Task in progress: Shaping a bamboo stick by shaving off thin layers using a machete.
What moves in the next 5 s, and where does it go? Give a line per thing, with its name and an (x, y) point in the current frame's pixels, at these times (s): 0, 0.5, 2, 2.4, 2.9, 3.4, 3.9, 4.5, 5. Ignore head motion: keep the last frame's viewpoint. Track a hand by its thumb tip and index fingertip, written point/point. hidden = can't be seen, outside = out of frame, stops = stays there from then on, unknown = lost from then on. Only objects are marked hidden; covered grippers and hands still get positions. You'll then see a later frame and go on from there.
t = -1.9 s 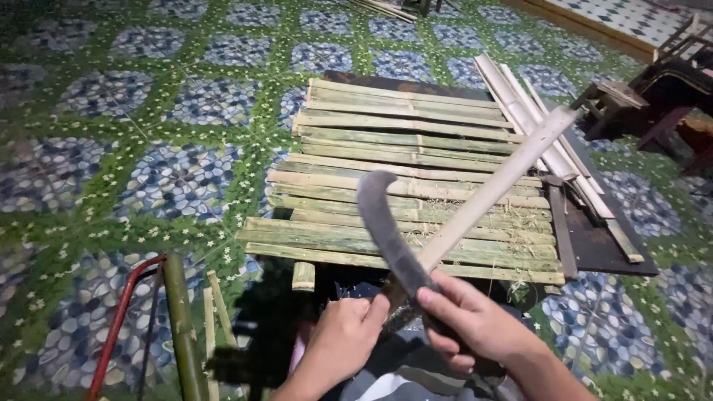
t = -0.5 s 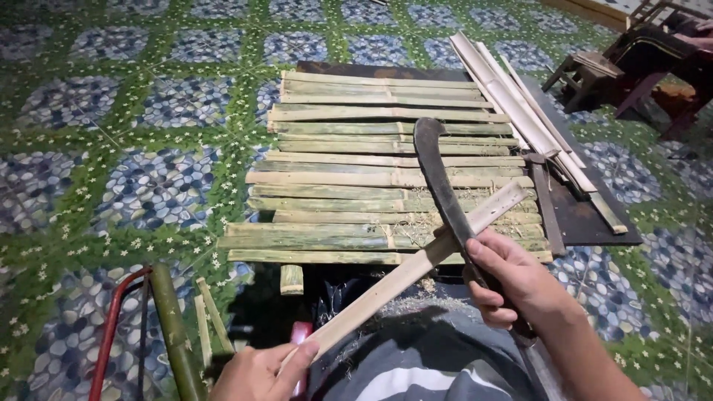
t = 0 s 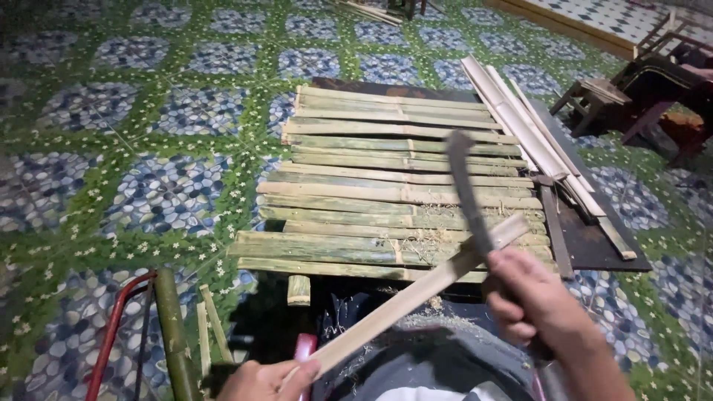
curved machete: (483, 245) (505, 237) (481, 249) (467, 250) (464, 260) (448, 266) (455, 269) (447, 281) (460, 257)
pale bamboo strip: (390, 312) (379, 328) (403, 308) (394, 310) (401, 314) (397, 313) (397, 318) (400, 321) (398, 315)
left hand: (305, 368)/(308, 384) (306, 371)/(312, 382) (317, 372)/(316, 383) (309, 378)/(308, 386) (318, 379)/(317, 395) (313, 383)/(311, 394) (314, 385)/(314, 393) (312, 391)/(317, 385) (307, 393)/(309, 387)
right hand: (492, 260)/(483, 271) (508, 252)/(477, 261) (496, 263)/(494, 279) (485, 265)/(480, 275) (479, 274)/(480, 287) (468, 280)/(460, 291) (473, 282)/(468, 295) (465, 293)/(455, 304) (481, 273)/(472, 282)

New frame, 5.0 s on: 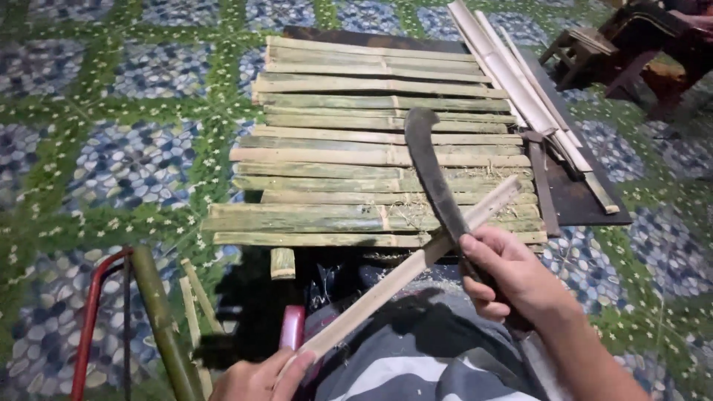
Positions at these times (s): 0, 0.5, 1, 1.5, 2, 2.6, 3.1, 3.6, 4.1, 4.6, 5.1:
curved machete: (455, 225) (493, 215) (486, 217) (486, 220) (478, 225) (494, 218) (433, 242) (476, 222) (412, 258) (394, 267) (381, 274)
pale bamboo strip: (390, 284) (378, 312) (365, 315) (373, 313) (377, 312) (374, 316) (406, 279) (391, 318) (429, 253) (419, 245) (407, 245)
left hand: (300, 366)/(302, 359) (296, 381)/(302, 380) (276, 391)/(283, 384) (294, 381)/(299, 381) (299, 380)/(302, 376) (291, 379)/(295, 378) (342, 343)/(336, 350) outside (335, 350)/(322, 362) (342, 340)/(329, 355) (324, 349)/(315, 361)
right hand: (477, 241)/(467, 250) (502, 225)/(486, 239) (491, 230)/(489, 244) (495, 235)/(488, 245) (490, 241)/(484, 252) (500, 232)/(496, 246) (449, 258)/(441, 268) (488, 229)/(490, 244) (434, 271)/(429, 274) (411, 281)/(403, 289) (400, 291)/(403, 311)

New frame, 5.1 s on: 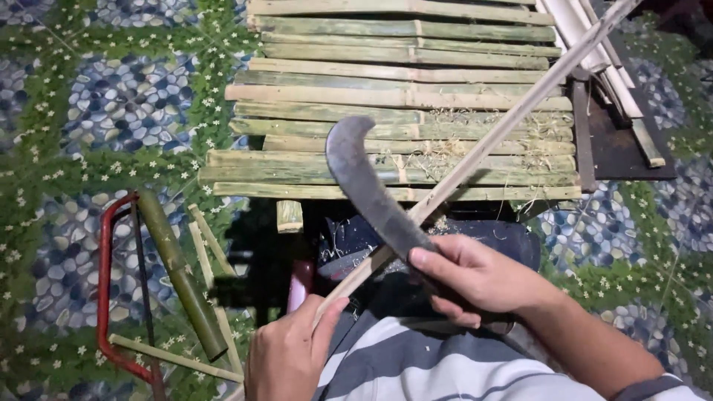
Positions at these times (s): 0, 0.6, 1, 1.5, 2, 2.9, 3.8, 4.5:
curved machete: (402, 235) (423, 219) (409, 229) (412, 220) (405, 228) (442, 196) (381, 250) (390, 240)
pale bamboo strip: (432, 202) (430, 205) (424, 202) (406, 217) (405, 211) (403, 231) (386, 245) (381, 243)
left hand: (334, 310)/(324, 321) (321, 321)/(315, 315) (319, 324)/(313, 318) (295, 336)/(286, 341) (296, 339)/(291, 346) (282, 342)/(273, 352) (353, 298)/(346, 295) (336, 299)/(336, 306)
right hand: (423, 256)/(425, 278) (439, 243)/(432, 259) (432, 252)/(429, 269) (429, 242)/(430, 261) (430, 248)/(431, 265) (456, 216)/(440, 221) (406, 275)/(389, 278) (413, 266)/(422, 285)

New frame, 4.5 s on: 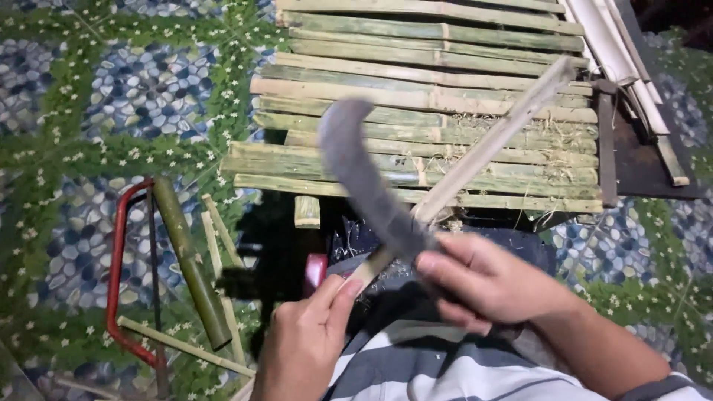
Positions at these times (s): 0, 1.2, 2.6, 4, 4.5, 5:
curved machete: (407, 237) (442, 200) (483, 159) (470, 175) (478, 173) (499, 157)
pale bamboo strip: (397, 241) (377, 250) (363, 276) (357, 291) (359, 292) (365, 287)
left hand: (350, 294)/(348, 301) (330, 306)/(331, 319) (320, 325)/(331, 326) (319, 336)/(327, 357) (318, 338)/(328, 352) (321, 336)/(327, 365)
right hand: (430, 264)/(438, 284) (455, 231)/(457, 252) (490, 185)/(487, 210) (482, 197)/(473, 218) (492, 189)/(476, 206) (499, 181)/(494, 204)

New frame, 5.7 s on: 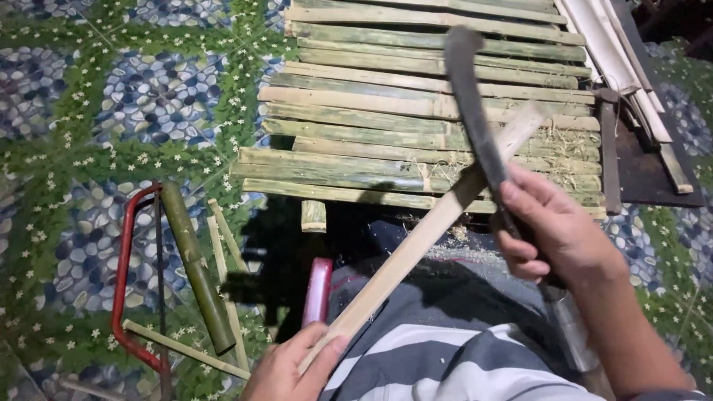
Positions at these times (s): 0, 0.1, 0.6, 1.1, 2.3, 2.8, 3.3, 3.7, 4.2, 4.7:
curved machete: (497, 176) (520, 161) (402, 230) (390, 245) (392, 248) (403, 239) (388, 251) (397, 242) (429, 214) (397, 247)
pale bamboo strip: (394, 270) (404, 266) (418, 222) (422, 217) (418, 211) (429, 214) (427, 207) (426, 208) (432, 207) (425, 210)
left hand: (336, 349)/(338, 353) (332, 372)/(333, 362) (347, 316)/(343, 321) (361, 304)/(356, 313) (347, 306)/(343, 316) (359, 306)/(356, 324) (354, 304)/(352, 322) (354, 307)/(353, 323) (356, 306)/(350, 328) (353, 307)/(353, 323)
right hand: (509, 183)/(474, 168) (528, 170)/(495, 157) (424, 246)/(425, 264) (410, 266)/(410, 290) (417, 264)/(430, 290) (428, 255)/(422, 280) (420, 262)/(422, 291) (426, 254)/(426, 283) (444, 231)/(446, 267) (426, 253)/(420, 284)

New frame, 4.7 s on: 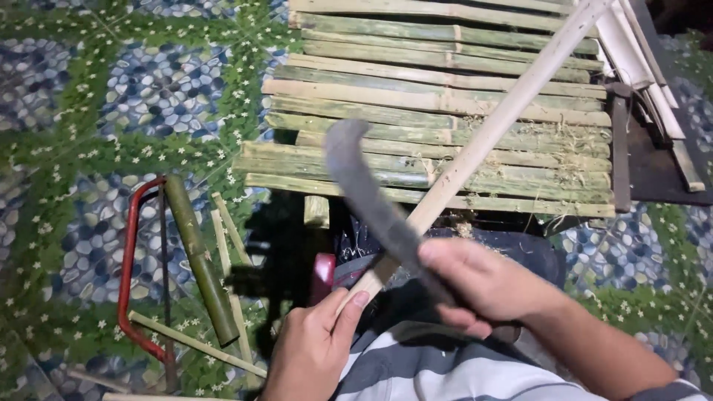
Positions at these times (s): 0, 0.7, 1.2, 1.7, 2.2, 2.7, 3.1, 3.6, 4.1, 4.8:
curved machete: (403, 242) (434, 209) (419, 223) (404, 237) (413, 228) (429, 207) (420, 215) (451, 185) (457, 179) (420, 207)
pale bamboo strip: (432, 205) (430, 209) (422, 205) (421, 204) (419, 206) (427, 209) (423, 214) (422, 222) (421, 227) (410, 220)
left hand: (358, 302)/(357, 318) (353, 307)/(347, 333) (349, 306)/(343, 332) (345, 307)/(344, 329) (343, 311)/(345, 329) (349, 313)/(345, 339) (347, 317)/(348, 337) (347, 319)/(348, 342) (346, 320)/(349, 340) (338, 321)/(341, 344)
right hand: (433, 248)/(426, 280) (452, 223)/(446, 256) (444, 236)/(442, 270) (434, 250)/(431, 279) (441, 235)/(439, 265) (456, 219)/(439, 244) (450, 222)/(440, 254) (468, 199)/(449, 232) (471, 193)/(442, 218) (446, 215)/(448, 251)

